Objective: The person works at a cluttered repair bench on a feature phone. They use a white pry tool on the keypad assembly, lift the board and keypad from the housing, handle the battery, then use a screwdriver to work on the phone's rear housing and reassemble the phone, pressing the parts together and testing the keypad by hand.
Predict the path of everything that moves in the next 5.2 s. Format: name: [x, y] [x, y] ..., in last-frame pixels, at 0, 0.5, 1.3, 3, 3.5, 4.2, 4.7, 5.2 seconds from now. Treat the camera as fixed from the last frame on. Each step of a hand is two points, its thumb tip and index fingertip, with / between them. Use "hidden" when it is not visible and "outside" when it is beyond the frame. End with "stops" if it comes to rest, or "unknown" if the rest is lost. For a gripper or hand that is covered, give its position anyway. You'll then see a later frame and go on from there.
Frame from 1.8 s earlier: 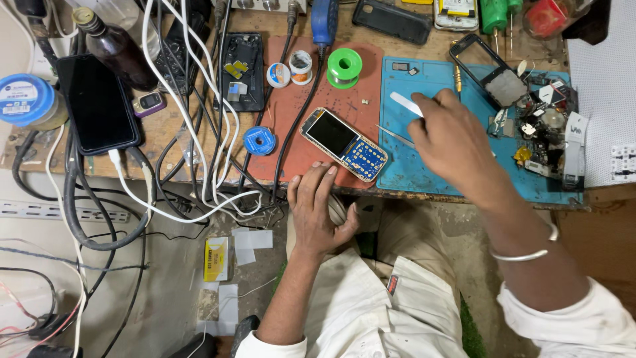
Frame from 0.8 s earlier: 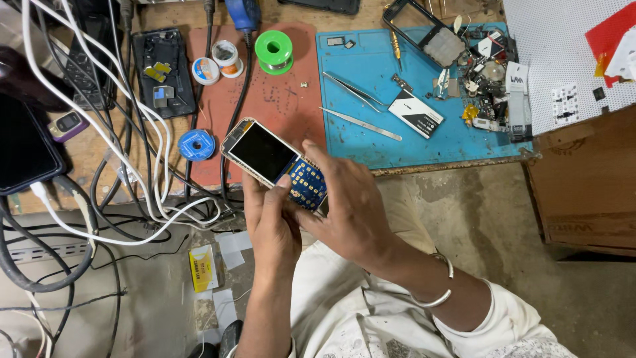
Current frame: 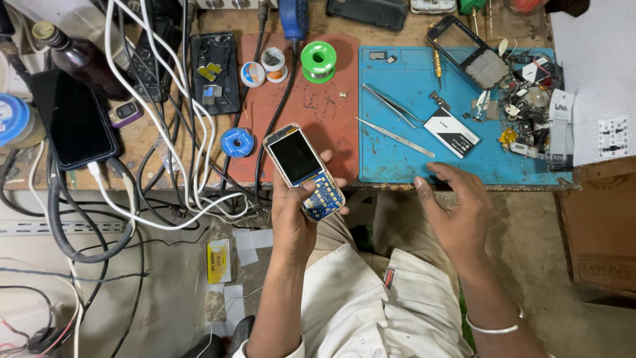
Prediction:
feature phone circuit board with screen: [304, 173] [287, 150] [293, 154] [287, 156] [289, 155] [289, 154] [284, 159] [299, 154]
LAVA plastic battery pouch: [560, 129] [560, 129] [591, 112] [541, 98] [543, 91] stops
white keypad dome sheet: hidden hidden hidden hidden hidden hidden [336, 157] [344, 175]
left hand: [309, 184]/[297, 144] [295, 159]/[283, 120] [297, 162]/[284, 127] [237, 166]/[286, 127] [241, 165]/[284, 128] [249, 158]/[286, 127] [320, 170]/[298, 154] [329, 171]/[311, 152]
right hand: [418, 181]/[431, 166] [475, 180]/[482, 173] [576, 162]/[586, 147] [519, 148]/[550, 129] outside [529, 0]/outside [370, 165]/[360, 159] [358, 170]/[361, 159]

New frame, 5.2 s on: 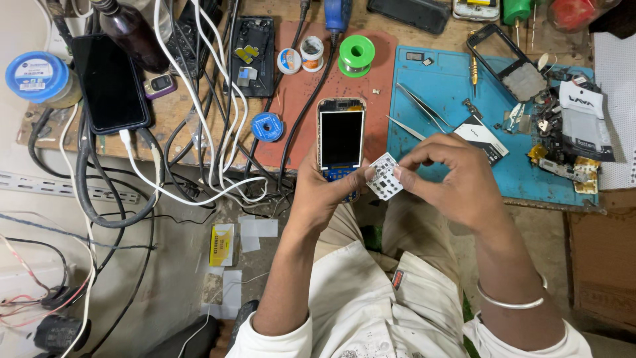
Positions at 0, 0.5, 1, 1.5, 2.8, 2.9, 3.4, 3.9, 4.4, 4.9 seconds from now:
feature phone circuit board with screen: [341, 149] [356, 104] [366, 99] [369, 98] [373, 96] stops
white keypad dome sheet: [385, 176] [379, 141] [373, 133] stops
left hand: [371, 170]/[354, 149] [352, 132]/[354, 100] [353, 130]/[342, 80] [350, 144]/[345, 80] [355, 145]/[345, 73] stops
right hand: [399, 173]/[403, 162] [399, 144]/[398, 140] [390, 135]/[389, 131] [391, 135]/[392, 129] [391, 138]/[393, 131] [390, 139]/[394, 131] [389, 139]/[394, 131] [389, 133]/[393, 131] [390, 130]/[398, 126] [389, 130]/[397, 126]

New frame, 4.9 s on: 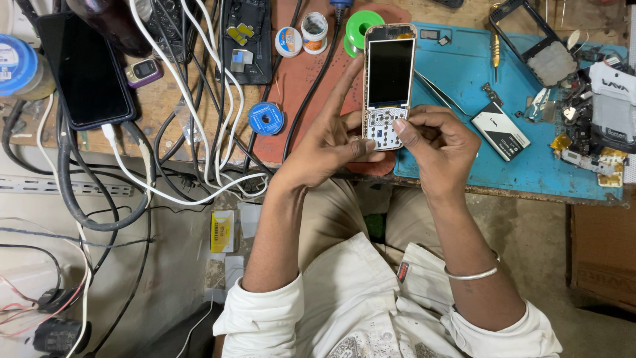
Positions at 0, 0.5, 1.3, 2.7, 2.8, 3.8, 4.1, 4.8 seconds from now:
left hand: [369, 147]/[357, 60] [373, 144]/[358, 60] [361, 121]/[362, 85] [368, 129]/[368, 87] stops

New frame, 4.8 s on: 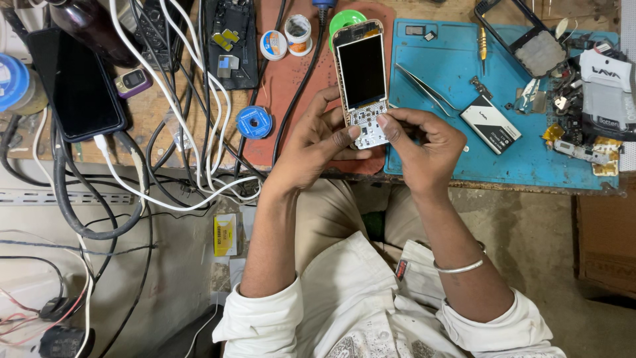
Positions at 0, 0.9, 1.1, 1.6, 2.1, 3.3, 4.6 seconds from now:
left hand: [355, 129]/[352, 91] [353, 130]/[348, 86] [356, 142]/[350, 85] stops

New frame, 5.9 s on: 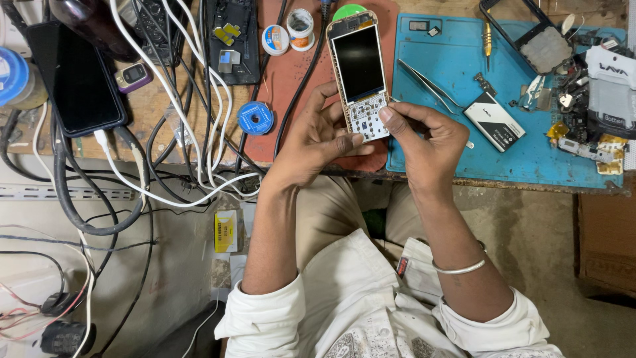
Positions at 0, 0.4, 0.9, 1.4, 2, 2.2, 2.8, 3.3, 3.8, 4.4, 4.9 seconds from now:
feature phone circuit board with screen: [361, 77] [361, 77] [361, 78] [362, 77] [362, 78] [363, 78] [360, 77] [359, 79] [361, 81] [358, 79] [329, 72]
white keypad dome sheet: [369, 117] [369, 118] [369, 119] [369, 118] [369, 119] [370, 119] [367, 119] [366, 122] [368, 126] [367, 124] [353, 115]
left hand: [356, 139]/[350, 84] [357, 138]/[352, 85] [356, 139]/[351, 85] [356, 139]/[352, 85] [358, 137]/[352, 84] [358, 136]/[352, 84] [357, 136]/[350, 82] [357, 137]/[351, 83] [360, 117]/[367, 103] [359, 113]/[368, 102] [342, 107]/[346, 88]
right hand: [385, 114]/[391, 104] [386, 115]/[392, 104] [384, 115]/[392, 105] [386, 115]/[393, 105] [385, 115]/[390, 107] [384, 114]/[390, 107] [383, 115]/[391, 98] [388, 112]/[386, 106] [380, 132]/[378, 116] [381, 135]/[379, 115] [372, 131]/[370, 113]

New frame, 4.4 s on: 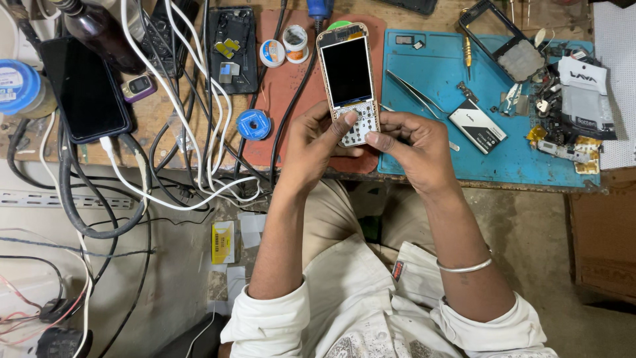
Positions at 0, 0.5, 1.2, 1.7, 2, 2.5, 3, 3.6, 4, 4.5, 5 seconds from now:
feature phone circuit board with screen: [349, 85] [321, 78] [345, 111] [373, 156] [337, 137] [334, 127] [341, 130] stops
white keypad dome sheet: [357, 123] [343, 115] [345, 149] [369, 187] [356, 158] [362, 134] [366, 130] stops
black phone front housing: [502, 41] [502, 41] [502, 41] [502, 41] [502, 41] [502, 41] [502, 41] [499, 36] [489, 15] [333, 171] [332, 187]
left hand: [350, 116]/[359, 106] [334, 111]/[338, 94] [344, 139]/[352, 121] [365, 174]/[373, 149] [350, 158]/[353, 139] [376, 186]/[346, 149] [324, 149]/[293, 84] [330, 155]/[292, 89] [330, 153]/[291, 92] [289, 164]/[279, 125] [302, 174]/[305, 135]
right hand: [372, 137]/[369, 118] [363, 133]/[361, 116] [389, 101]/[398, 68] [340, 57]/[372, 6] [393, 60]/[414, 39] [423, 123]/[429, 117] [434, 123]/[442, 118] [481, 60]/[525, 21] [464, 72]/[508, 13] [332, 231]/[371, 138] [335, 293]/[348, 170]

